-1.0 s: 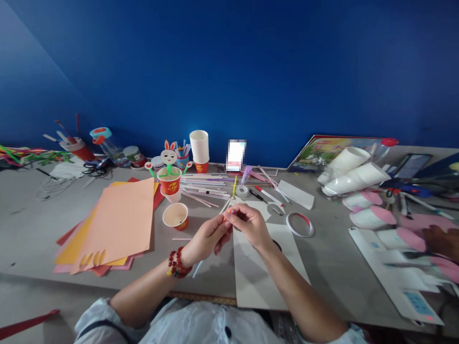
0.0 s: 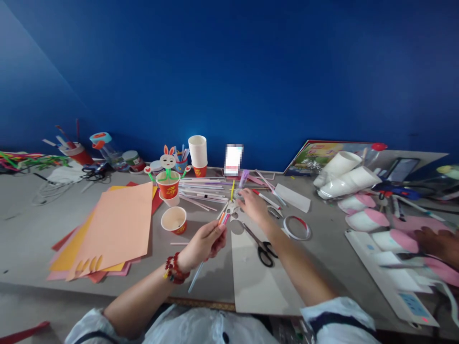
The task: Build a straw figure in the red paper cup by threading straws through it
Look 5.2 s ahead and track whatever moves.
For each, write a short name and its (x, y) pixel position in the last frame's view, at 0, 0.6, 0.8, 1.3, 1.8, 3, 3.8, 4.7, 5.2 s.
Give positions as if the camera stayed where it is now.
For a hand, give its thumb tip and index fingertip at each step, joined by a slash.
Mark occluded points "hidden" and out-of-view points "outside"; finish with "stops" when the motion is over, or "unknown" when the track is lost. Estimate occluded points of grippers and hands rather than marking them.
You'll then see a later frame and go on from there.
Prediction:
bundle of colored straws: (214, 234) (208, 225) (210, 222) stops
clear tape roll: (240, 196) (241, 211) (238, 225) (227, 228) (230, 227) (231, 226) (229, 224) (233, 219) (239, 229)
left hand: (226, 222)/(223, 236) (214, 208)/(215, 220) (216, 206)/(217, 217) (216, 210)/(219, 222) (213, 214)/(218, 225) (216, 219)/(215, 229) (220, 223)/(216, 227) (220, 226)/(215, 232) (222, 226)/(216, 233)
right hand: (239, 198)/(238, 196) (248, 220)/(245, 215) (247, 239)/(242, 230) (234, 239)/(232, 237) (237, 227)/(236, 239) (236, 235)/(234, 235) (234, 234)/(232, 230) (232, 228)/(236, 227) (231, 231)/(232, 233)

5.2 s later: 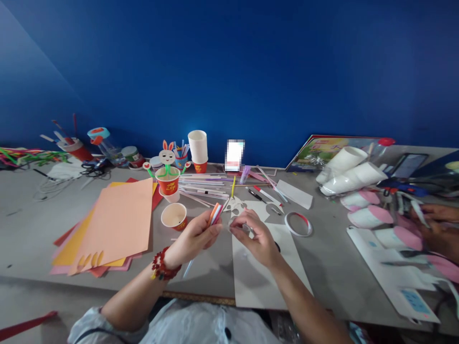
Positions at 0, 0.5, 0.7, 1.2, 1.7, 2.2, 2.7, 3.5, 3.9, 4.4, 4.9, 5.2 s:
bundle of colored straws: (212, 221) (218, 222) (220, 222) (219, 220) (219, 220) (219, 221) (219, 222) (221, 220) (218, 223) (221, 222) (223, 223) (223, 226)
left hand: (223, 223)/(217, 230) (222, 217)/(223, 229) (224, 218)/(226, 230) (224, 219)/(224, 229) (223, 219)/(222, 231) (223, 220)/(223, 231) (221, 216)/(219, 232) (221, 220)/(218, 238) (223, 223)/(221, 238) (224, 225)/(220, 240) (226, 225)/(222, 239) (227, 229)/(222, 244)
right hand: (232, 228)/(233, 231) (237, 221)/(239, 226) (231, 218)/(233, 223) (230, 214)/(233, 220) (228, 214)/(231, 219) (228, 213)/(231, 219) (228, 214)/(232, 221) (229, 218)/(222, 211) (228, 218)/(224, 214) (227, 218)/(225, 219) (229, 219)/(233, 219) (232, 224)/(226, 225)

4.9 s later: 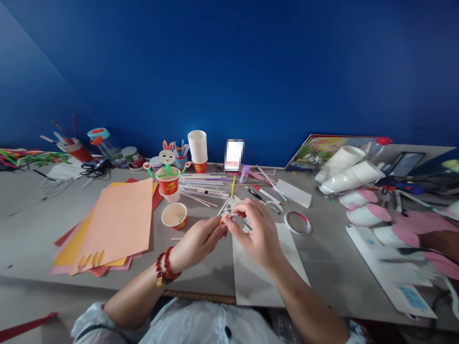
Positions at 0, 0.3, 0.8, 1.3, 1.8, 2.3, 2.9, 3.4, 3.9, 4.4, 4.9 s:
bundle of colored straws: (223, 222) (224, 224) (226, 226) (221, 226) (220, 226) (223, 228) (224, 230) (224, 231) (229, 240) (229, 236) (230, 244)
clear tape roll: (240, 225) (238, 233) (236, 237) (234, 235) (234, 233) (237, 240) (242, 237) (243, 238) (234, 230) (231, 218) (229, 216)
left hand: (226, 224)/(222, 238) (227, 228)/(222, 242) (225, 232)/(223, 236) (224, 225)/(220, 242) (223, 224)/(222, 241) (228, 227)/(225, 244) (230, 229)/(231, 246) (230, 230)/(227, 248) (234, 244)/(232, 251) (235, 235)/(227, 254) (235, 246)/(228, 263)
right hand: (229, 217)/(233, 217) (232, 222)/(226, 224) (230, 227)/(229, 228) (235, 218)/(235, 219) (237, 224)/(240, 235) (238, 220)/(238, 223) (238, 223)/(237, 229) (246, 213)/(242, 225) (231, 229)/(240, 238) (229, 220)/(233, 220) (232, 213)/(235, 217)

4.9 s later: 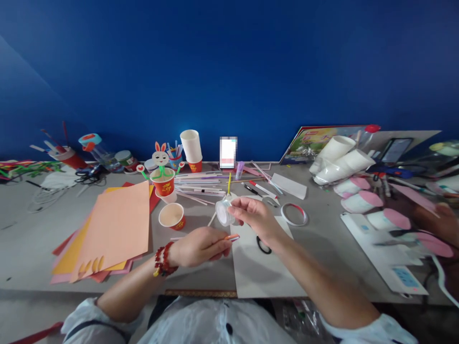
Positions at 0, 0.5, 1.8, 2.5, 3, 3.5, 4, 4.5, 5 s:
bundle of colored straws: (227, 240) (224, 230) (211, 223) (208, 219) (210, 227) (213, 235) (217, 231) (215, 237) (218, 226)
clear tape roll: (224, 212) (220, 209) (224, 227) (233, 225) (237, 225) stops
left hand: (232, 241)/(226, 258) (230, 228)/(227, 249) (217, 217)/(215, 233) (212, 214)/(217, 233) (216, 220)/(220, 239) (218, 228)/(223, 246) (224, 229)/(223, 237) (224, 223)/(225, 229) (222, 226)/(221, 221)
right hand: (227, 209)/(230, 212) (219, 210)/(223, 210) (221, 243)/(222, 228) (237, 236)/(231, 225) (234, 227)/(230, 221) (231, 226)/(224, 221) (229, 223)/(227, 228) (231, 223)/(230, 225) (231, 221)/(231, 224)

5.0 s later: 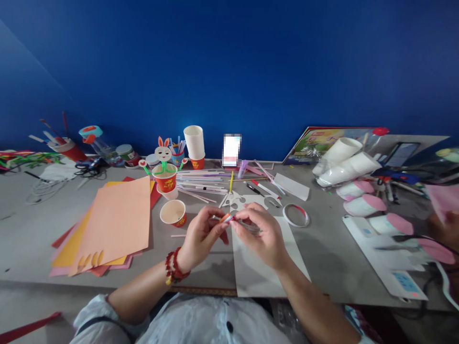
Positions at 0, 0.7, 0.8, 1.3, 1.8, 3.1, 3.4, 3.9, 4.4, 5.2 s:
bundle of colored straws: (221, 225) (222, 221) (219, 224) (214, 235) (216, 238) (216, 234) (216, 235) (214, 236) (215, 237) (218, 239)
clear tape roll: (244, 225) (241, 219) (241, 218) (241, 222) (241, 223) (240, 218) (240, 217) (239, 217) (241, 217) (239, 213)
left hand: (225, 225)/(224, 220) (225, 225)/(230, 212) (226, 225)/(228, 210) (227, 219)/(226, 219) (224, 217)/(225, 217) (225, 211)/(226, 212) (222, 210)/(224, 212) (222, 209)/(222, 212) (225, 215)/(225, 214) (224, 217)/(222, 217)
right hand: (235, 220)/(235, 223) (236, 219)/(234, 212) (235, 220)/(234, 215) (236, 224)/(235, 221) (237, 224)/(230, 221) (231, 215)/(235, 215) (232, 218)/(234, 216) (232, 218)/(233, 216) (233, 219)/(233, 214) (235, 221)/(237, 214)

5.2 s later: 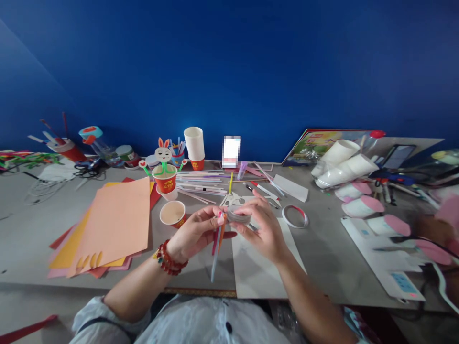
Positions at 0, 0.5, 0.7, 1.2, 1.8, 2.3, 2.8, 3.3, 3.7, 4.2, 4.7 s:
bundle of colored straws: (217, 240) (220, 234) (220, 233) (217, 233) (221, 231) (222, 232) (226, 233) (227, 233) (227, 233) (225, 236) (226, 232)
clear tape roll: (239, 214) (233, 207) (231, 205) (227, 204) (228, 201) (230, 202) (235, 205) (236, 205) (233, 201) (236, 203) (239, 206)
black-handled scissors: hidden (260, 236) (262, 237) (263, 235) (239, 249) (234, 243) (235, 239) (236, 238) (235, 239) (258, 221) (258, 209)
left hand: (224, 218)/(221, 218) (222, 208)/(220, 212) (220, 207)/(218, 210) (216, 206)/(214, 209) (215, 204)/(216, 205) (217, 206)/(219, 205) (222, 209)/(222, 211) (222, 208)/(224, 211) (222, 209)/(221, 212) (232, 223)/(226, 224) (234, 228)/(232, 228)
right hand: (234, 222)/(236, 215) (264, 230)/(268, 227) (272, 245)/(275, 244) (272, 243)/(272, 242) (241, 260)/(246, 258) (233, 255)/(238, 251) (234, 249)/(238, 247) (232, 245)/(240, 248) (229, 248)/(240, 249) (245, 220)/(258, 214) (244, 213)/(255, 211)

